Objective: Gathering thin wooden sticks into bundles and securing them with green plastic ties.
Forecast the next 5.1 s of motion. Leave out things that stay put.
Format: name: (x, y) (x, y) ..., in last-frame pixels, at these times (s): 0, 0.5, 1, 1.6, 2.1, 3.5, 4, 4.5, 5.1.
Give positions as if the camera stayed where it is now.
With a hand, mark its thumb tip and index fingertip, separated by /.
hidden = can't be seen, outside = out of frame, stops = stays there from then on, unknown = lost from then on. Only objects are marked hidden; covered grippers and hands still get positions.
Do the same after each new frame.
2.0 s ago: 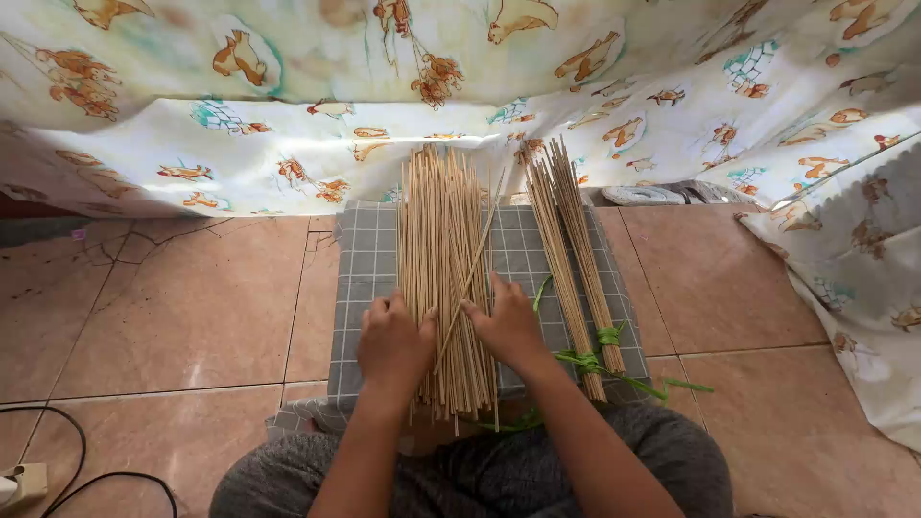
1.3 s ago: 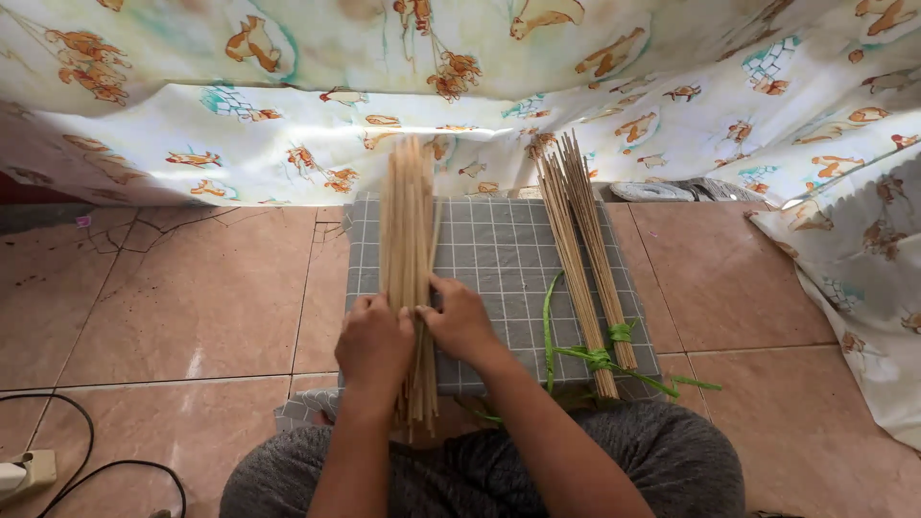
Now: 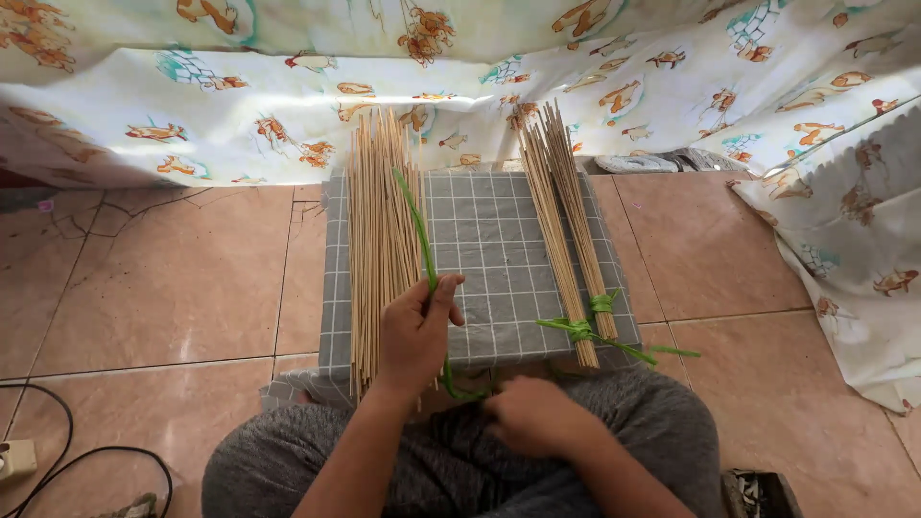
green plastic tie: (432, 281) (422, 267) (418, 272) (323, 267) (417, 222) hidden hidden hidden hidden
long green plastic tie: (482, 394) (510, 328) (505, 251) (535, 262) (522, 274) (556, 189) (510, 204) (501, 233) (500, 228)
left hand: (450, 284)/(464, 279) (441, 279)/(462, 282) (402, 254)/(453, 248) (337, 244)/(373, 258) (430, 210)/(442, 258) (427, 66)/(372, 76) (390, 248)/(382, 241) (397, 249)/(389, 242) (409, 255)/(403, 248)
right hand: (495, 432)/(503, 420) (559, 360)/(538, 303) (552, 260)/(540, 254) (673, 249)/(671, 243) (531, 292)/(548, 225) (544, 228)/(535, 221) (531, 232)/(531, 224) (549, 266)/(542, 247) (517, 257)/(537, 203)

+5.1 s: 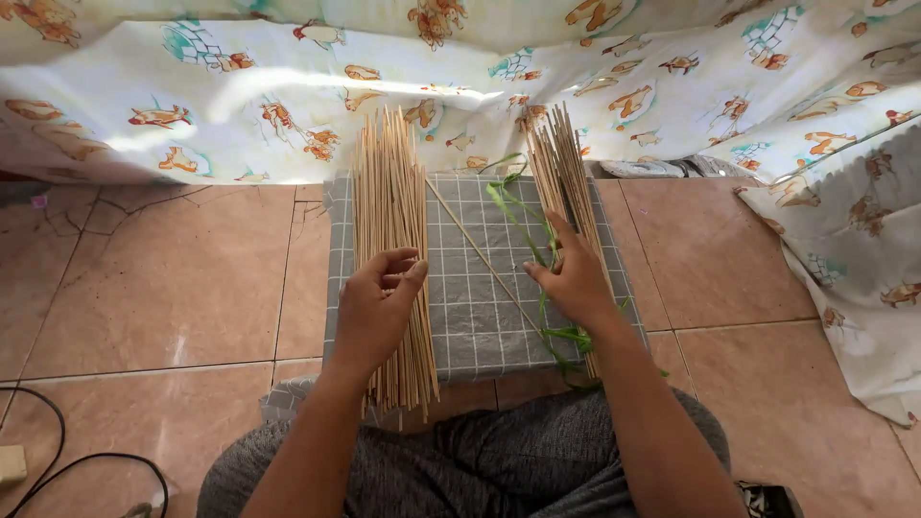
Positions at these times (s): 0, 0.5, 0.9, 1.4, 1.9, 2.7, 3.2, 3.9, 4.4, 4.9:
large pile of thin wooden sticks: (391, 245) (391, 245) (391, 245) (391, 245) (391, 245) (409, 256) (408, 260) (399, 250) stops
long green plastic tie: (530, 242) (558, 259) stops
single thin wooden stick: (484, 259) (484, 259) (484, 259) (482, 248) (452, 282) hidden hidden hidden hidden hidden
left hand: (423, 264)/(415, 256) (425, 267)/(417, 259) (429, 270)/(421, 261) (399, 283)/(370, 263) (406, 291)/(366, 268) (428, 296)/(405, 283) (450, 297)/(427, 280) (457, 302)/(447, 269) (434, 315)/(426, 290) (437, 320)/(418, 278)
right hand: (530, 268)/(551, 214) (535, 259)/(551, 206) (532, 313)/(559, 257) (517, 292)/(513, 277) (474, 320)/(473, 286) (468, 340)/(476, 302) (473, 332)/(480, 296) (472, 328)/(485, 279) stops

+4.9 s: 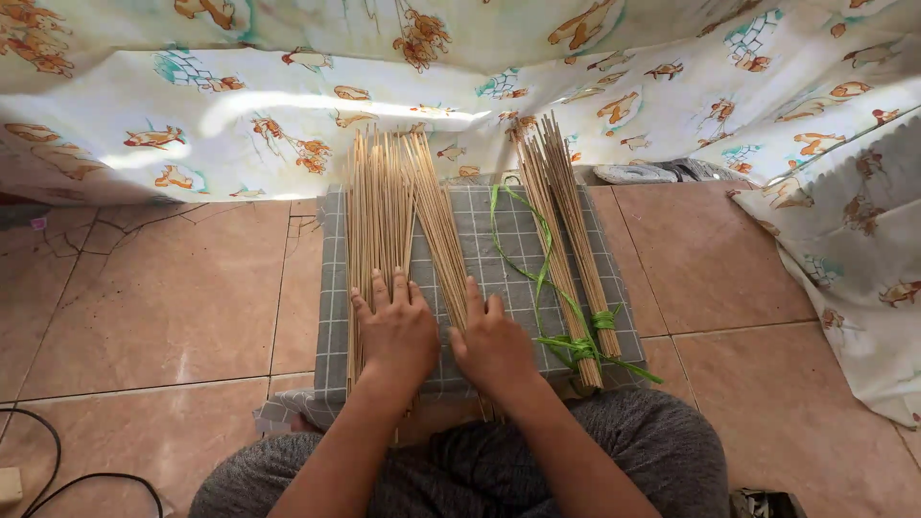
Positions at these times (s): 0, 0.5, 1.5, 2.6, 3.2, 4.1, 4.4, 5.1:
bundle of thin wooden sticks: (448, 266) (472, 266) (463, 263) (497, 183) (587, 193) (568, 192) (500, 182) (495, 177)
left hand: (428, 328)/(408, 287) (426, 321)/(410, 283) (459, 308)/(449, 280) (437, 267)/(461, 257) (497, 278)/(518, 260) (320, 217)/(298, 198) (519, 289)/(517, 256) (516, 260)/(518, 276)
right hand: (457, 335)/(473, 282) (501, 338)/(504, 284) (486, 338)/(488, 287) (497, 309)/(514, 262) (489, 286)/(517, 249) (473, 270)/(470, 282) (493, 277)/(491, 279) (509, 307)/(508, 314)

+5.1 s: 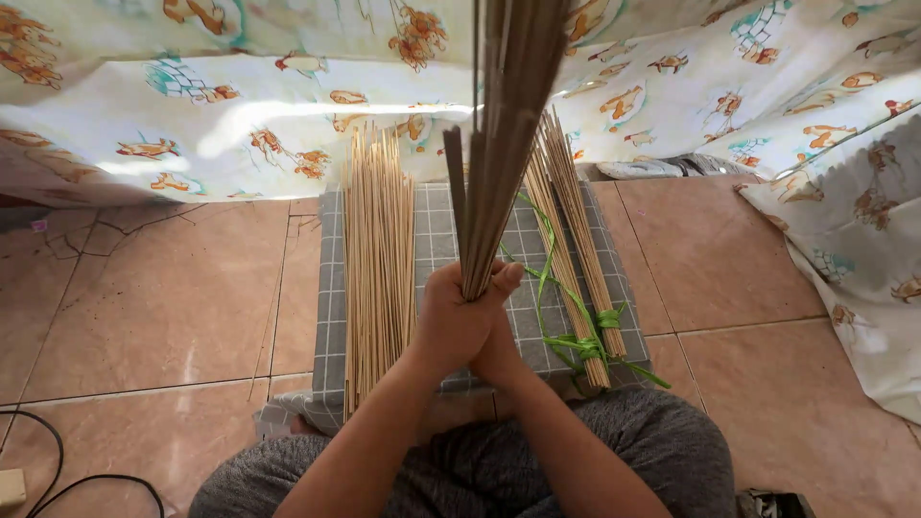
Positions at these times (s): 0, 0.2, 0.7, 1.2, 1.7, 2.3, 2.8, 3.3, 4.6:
bundle of thin wooden sticks: (494, 180) (483, 178) (528, 182) (488, 174) (549, 177) (551, 160) (550, 169) (566, 173) (524, 185)
few thin wooden sticks: hidden hidden hidden hidden hidden hidden (362, 262) (407, 174) hidden
left hand: (515, 264)/(517, 280) (510, 262)/(510, 277) (537, 277)/(528, 283) (531, 279)/(509, 305) (525, 318)/(497, 255) (349, 301)/(349, 305) (356, 262)/(376, 264) (438, 254)/(460, 250) (526, 272)/(516, 285)
right hand: (511, 309)/(509, 317) (517, 329)/(515, 339) (512, 338)/(512, 349) (481, 297)/(483, 317) (462, 293)/(468, 316) (466, 288)/(465, 320) (473, 286)/(470, 316) (481, 293)/(461, 299) (439, 344)/(441, 291)

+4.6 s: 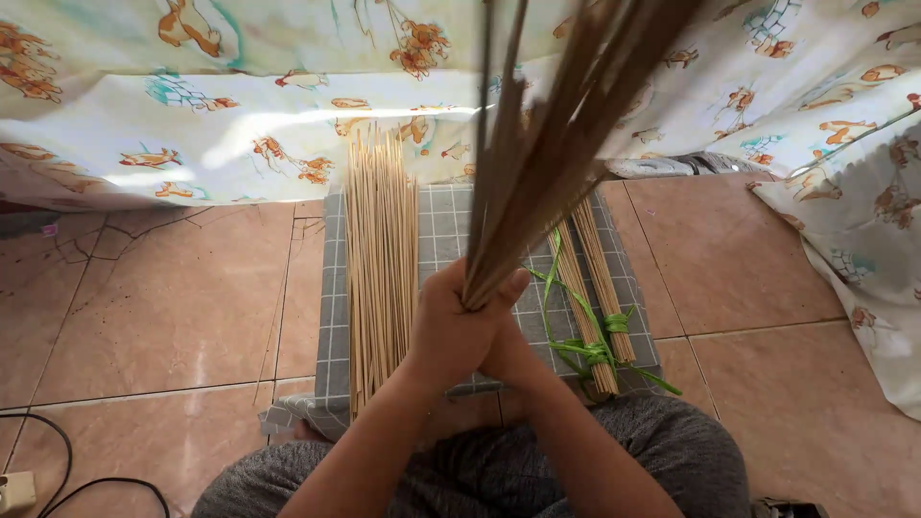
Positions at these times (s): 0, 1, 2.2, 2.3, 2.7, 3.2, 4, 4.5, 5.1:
bundle of thin wooden sticks: (525, 187) (510, 183) (523, 184) (520, 184) (512, 184) (502, 184) (490, 193) (584, 182) (554, 177)
left hand: (527, 278)/(517, 290) (520, 272)/(516, 285) (529, 278)/(527, 272) (515, 273)/(522, 267) (514, 277)/(512, 279) (521, 278)/(517, 291) (520, 275)/(495, 325) (404, 281)/(385, 276) (376, 298)/(368, 310)
right hand: (441, 350)/(443, 294) (494, 348)/(496, 319) (500, 342)/(502, 327) (501, 341)/(504, 327) (504, 337)/(505, 327) (505, 333)/(505, 328) (478, 306)/(474, 310) (490, 289)/(482, 289) (480, 295)/(476, 297)

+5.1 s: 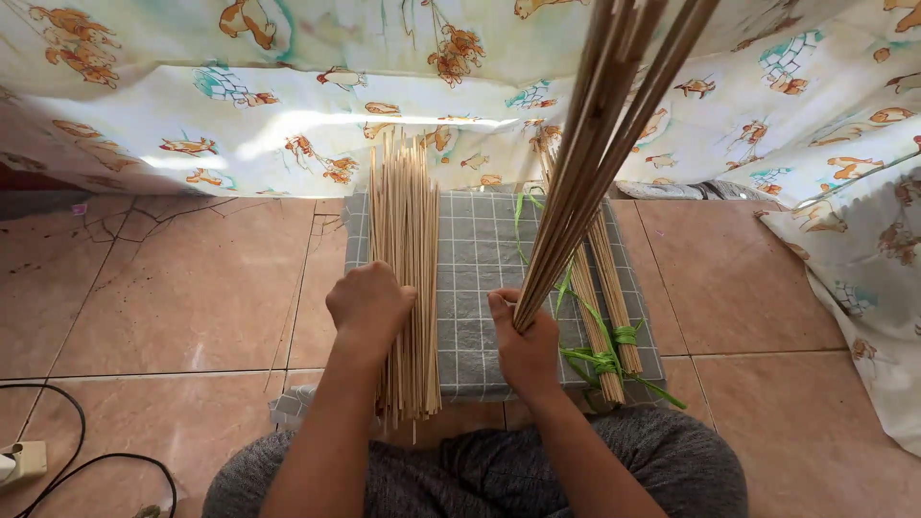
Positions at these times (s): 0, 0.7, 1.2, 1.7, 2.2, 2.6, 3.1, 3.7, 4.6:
bundle of thin wooden sticks: (578, 187) (569, 189) (569, 192) (570, 194) (512, 198) (563, 196) (522, 198) (517, 194) (574, 189)
small handful of thin wooden sticks: hidden (379, 264) (380, 264) (420, 293) (448, 300) (450, 246) (437, 213) hidden hidden
left hand: (395, 293)/(386, 304) (388, 285)/(380, 292) (392, 254)/(400, 269) (426, 269)/(434, 283) (456, 279)/(466, 293) (464, 268)/(478, 285) (461, 242)/(479, 249) (556, 297)/(533, 276) (586, 276)/(549, 274)
right hand: (499, 296)/(494, 298) (498, 296)/(493, 298) (500, 295)/(493, 298) (500, 293)/(496, 295) (464, 312)/(465, 324) (492, 310)/(491, 328) (489, 305)/(488, 328) (494, 316)/(479, 324) (462, 340)/(468, 304)

